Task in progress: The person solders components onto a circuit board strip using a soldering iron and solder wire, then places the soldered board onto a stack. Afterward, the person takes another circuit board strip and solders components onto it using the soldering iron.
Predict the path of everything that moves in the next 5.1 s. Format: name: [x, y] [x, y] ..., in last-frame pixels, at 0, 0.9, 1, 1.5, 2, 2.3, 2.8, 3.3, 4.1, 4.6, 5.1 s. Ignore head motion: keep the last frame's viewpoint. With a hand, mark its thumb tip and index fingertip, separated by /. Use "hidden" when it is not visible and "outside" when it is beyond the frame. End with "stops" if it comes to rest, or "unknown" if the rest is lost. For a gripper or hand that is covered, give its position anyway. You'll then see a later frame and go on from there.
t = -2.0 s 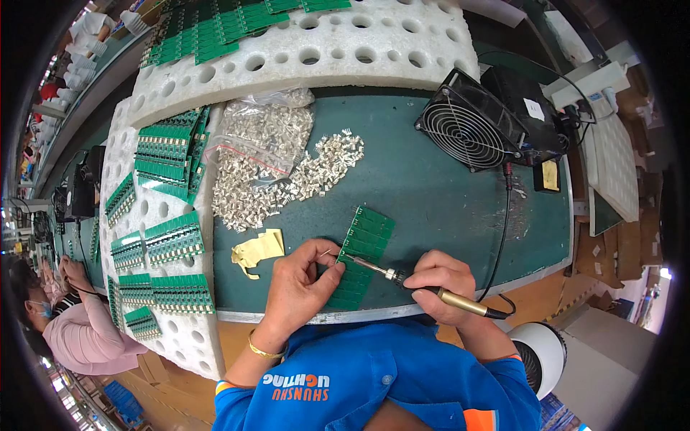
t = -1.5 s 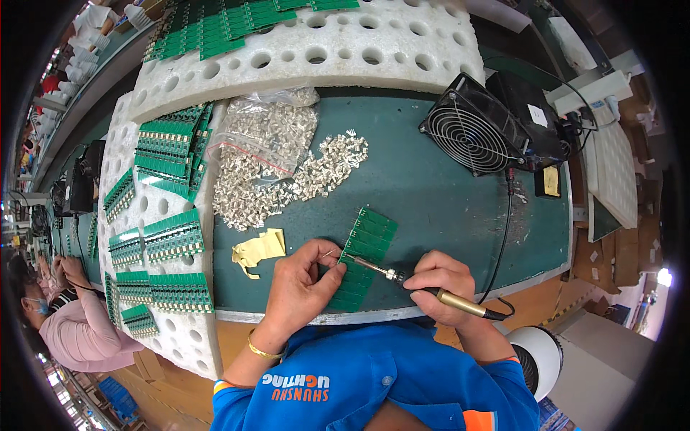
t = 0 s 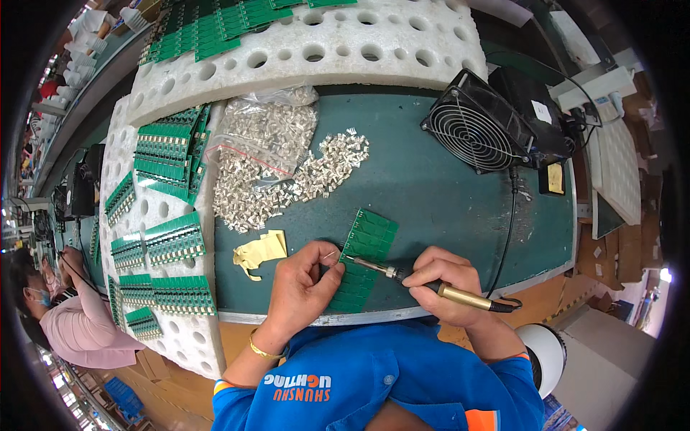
soldering iron with gold and black handle: [428, 283] [428, 287] [436, 289] [432, 293] [426, 286] [425, 287] [429, 286] [424, 287] [454, 285] [437, 295] [447, 299]
thin solder wire: [328, 255] [327, 253] [324, 252] [322, 256] [324, 257] [323, 258] [324, 256] [322, 255] [309, 273] [301, 290] [308, 292]
green circuit board strip: [362, 260] [361, 259] [361, 259] [359, 260] [359, 259] [359, 262] [361, 263] [358, 263] [355, 259] [352, 271] [359, 275]
left hand: [340, 267]/[335, 264] [339, 266]/[335, 261] [337, 264]/[334, 260] [337, 263]/[334, 254] [337, 265]/[335, 259] [337, 267]/[334, 264] [338, 269]/[336, 263] [336, 265]/[334, 263] [332, 268]/[328, 255] [329, 288]/[317, 268] [334, 292]/[324, 270]
right hand: [408, 290]/[408, 281] [407, 291]/[406, 284] [416, 291]/[415, 285] [409, 298]/[410, 287] [404, 293]/[403, 283] [403, 291]/[404, 284] [408, 288]/[409, 285] [405, 286]/[404, 284] [479, 300]/[446, 271] [467, 313]/[423, 283] [473, 300]/[437, 288]

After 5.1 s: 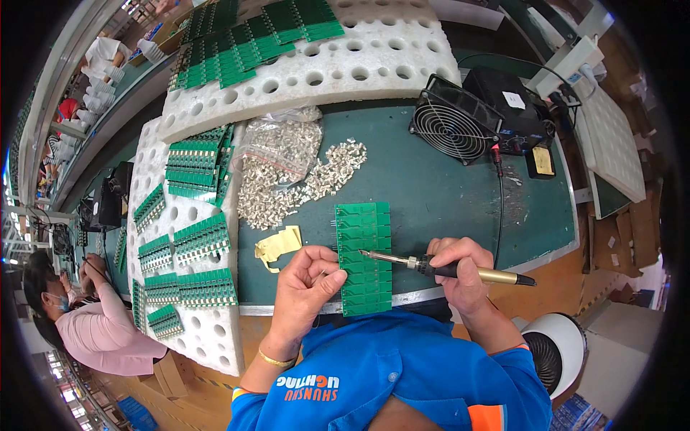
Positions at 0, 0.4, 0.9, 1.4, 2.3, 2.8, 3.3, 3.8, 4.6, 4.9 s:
soldering iron with gold and black handle: [442, 268] [439, 271] [441, 267] [440, 267] [452, 250] [427, 218] [428, 230] [429, 226] [432, 218] [428, 220]
thin solder wire: [320, 276] [323, 276] [323, 274] [324, 273] [315, 268] [315, 279] [313, 273] [307, 266] [296, 279] [294, 278]
green circuit board strip: [364, 259] [368, 258] [366, 256] [366, 255] [358, 250] [365, 277] [361, 277] [359, 269] [358, 249] [355, 249]
left hand: [343, 274]/[334, 257] [346, 272]/[337, 257] [346, 272]/[337, 256] [346, 270]/[338, 257] [336, 265]/[333, 255] [337, 270]/[347, 262] [335, 264]/[348, 259] [328, 255]/[338, 253] [309, 267]/[322, 267] [306, 267]/[320, 266]
right hand: [465, 265]/[433, 262] [454, 268]/[427, 267] [457, 265]/[431, 262] [458, 264]/[430, 262] [484, 251]/[442, 243] [400, 236]/[409, 213] [404, 241]/[416, 221] [403, 236]/[416, 219] [408, 223]/[420, 209] [406, 226]/[417, 211]

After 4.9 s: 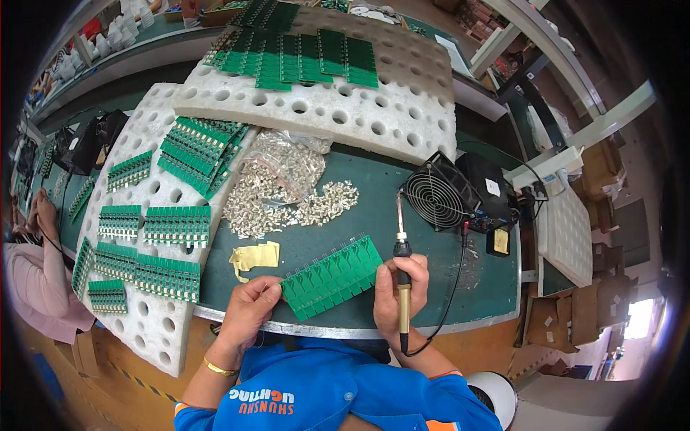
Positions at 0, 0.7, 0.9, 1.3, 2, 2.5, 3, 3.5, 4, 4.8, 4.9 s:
soldering iron with gold and black handle: [403, 267] [402, 262] [402, 261] [401, 264] [400, 264] [395, 261] [403, 275] [408, 273] [409, 275] [361, 299] [358, 298]
thin solder wire: [262, 291] [263, 293] [263, 292] [265, 293] [264, 297] [264, 294] [246, 275] [334, 133] [341, 160] [152, 368] [149, 367]
green circuit board strip: [333, 278] [333, 277] [332, 277] [332, 275] [332, 274] [329, 275] [296, 217] [368, 53] [377, 65] stops
left hand: [277, 284]/[288, 286] [278, 283]/[293, 284] [278, 283]/[292, 282] [280, 287]/[290, 279] [284, 295]/[288, 278] [283, 297]/[285, 284] [254, 257]/[254, 251] [345, 70]/[337, 74] [359, 100]/[344, 93] [97, 316]/[98, 312] [92, 311]/[93, 309]
right hand: [381, 268]/[396, 258] [382, 262]/[395, 250] [383, 262]/[394, 250] [382, 262]/[393, 252] [379, 263]/[393, 253] [373, 262]/[388, 252] [383, 276]/[398, 269] [386, 276]/[402, 267] [389, 279]/[402, 269] [352, 307]/[351, 296] [350, 305]/[348, 295]

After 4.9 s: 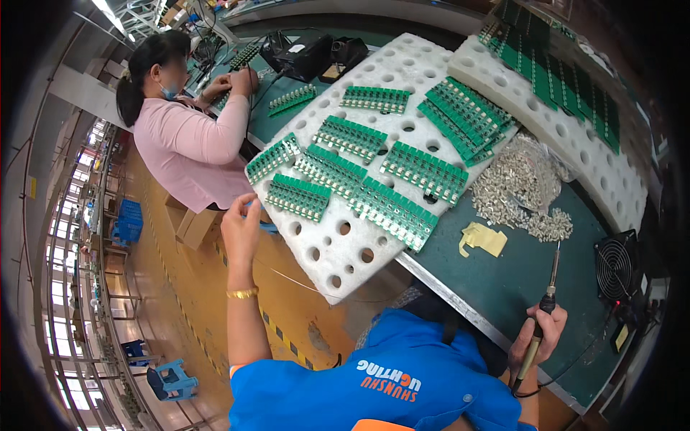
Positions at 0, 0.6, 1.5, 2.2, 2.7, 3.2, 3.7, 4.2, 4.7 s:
soldering iron with gold and black handle: [542, 317] [541, 316] [540, 314] [552, 341] [578, 360] [572, 347] [559, 339] [550, 337] [551, 336]
thin solder wire: [287, 278] [285, 267] [283, 270] [381, 260] [503, 263] [514, 335] [507, 341] [504, 338] [398, 307]
green circuit board strip: [299, 197] [299, 197] [289, 199] [473, 266] [558, 283] [560, 290] [553, 293] stops
left hand: [257, 201]/[257, 199] [263, 189]/[261, 192] [255, 193]/[252, 194] [399, 231]/[396, 227] [516, 272]/[515, 265] [524, 306]/[537, 309] [516, 330]/[528, 328] [510, 332]/[521, 330] [388, 252]/[389, 244]

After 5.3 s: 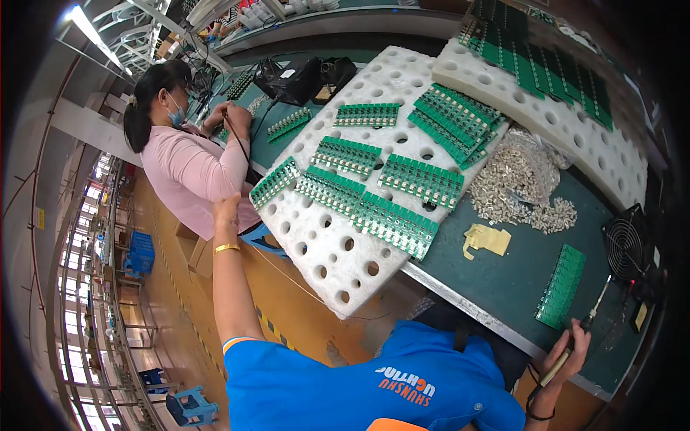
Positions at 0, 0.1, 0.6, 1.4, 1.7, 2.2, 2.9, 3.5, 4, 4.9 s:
soldering iron with gold and black handle: [579, 332] [579, 331] [579, 331] [575, 331] [574, 331] [572, 332] [567, 339] [563, 360] stops
thin solder wire: [289, 277] [291, 276] [290, 277] [288, 279] [286, 279] [283, 281] [287, 288] [417, 269] [486, 345] [489, 346]
green circuit board strip: [275, 182] [275, 182] [276, 181] [276, 182] [275, 182] [270, 183] [270, 192] [507, 265] [532, 289] [529, 284]
left hand: [241, 187]/[239, 192] [245, 189]/[245, 197] [256, 193]/[254, 201] [257, 196]/[253, 202] [256, 197]/[252, 202] [247, 198]/[242, 203] [228, 211]/[226, 214] [437, 268]/[438, 259] [489, 309]/[505, 310] [487, 321]/[507, 316]
right hand: [569, 334]/[578, 325] [571, 331]/[580, 322] [569, 331]/[578, 322] [565, 330]/[573, 323] [564, 329]/[573, 321] [562, 331]/[571, 322] [558, 334]/[567, 330] [550, 351]/[564, 352] [550, 349]/[564, 349] [552, 347]/[565, 346]

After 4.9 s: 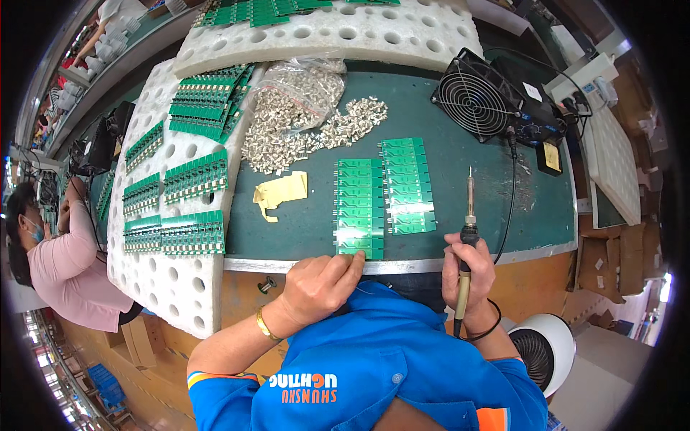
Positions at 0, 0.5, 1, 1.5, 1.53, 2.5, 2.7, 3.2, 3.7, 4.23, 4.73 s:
soldering iron with gold and black handle: [468, 253] [458, 250] [456, 246] [443, 270] [442, 272] [473, 192] [469, 193] [451, 187] [446, 187] stops
thin solder wire: [364, 292] [365, 292] [360, 290] [401, 289] [405, 289] [339, 197] [334, 175] stops
left hand: [345, 269]/[361, 253] [346, 272]/[361, 254] [348, 274]/[360, 260] [384, 297]/[389, 305] [387, 296]/[392, 305] [335, 207]/[335, 202] [324, 184]/[325, 178] stops
right hand: [446, 250]/[458, 244] [436, 249]/[447, 240] [440, 244]/[447, 235] [412, 291]/[430, 269] [409, 297]/[427, 275] [454, 205]/[461, 186] [466, 204]/[456, 176] [432, 191]/[434, 171] [430, 191]/[430, 172] stops

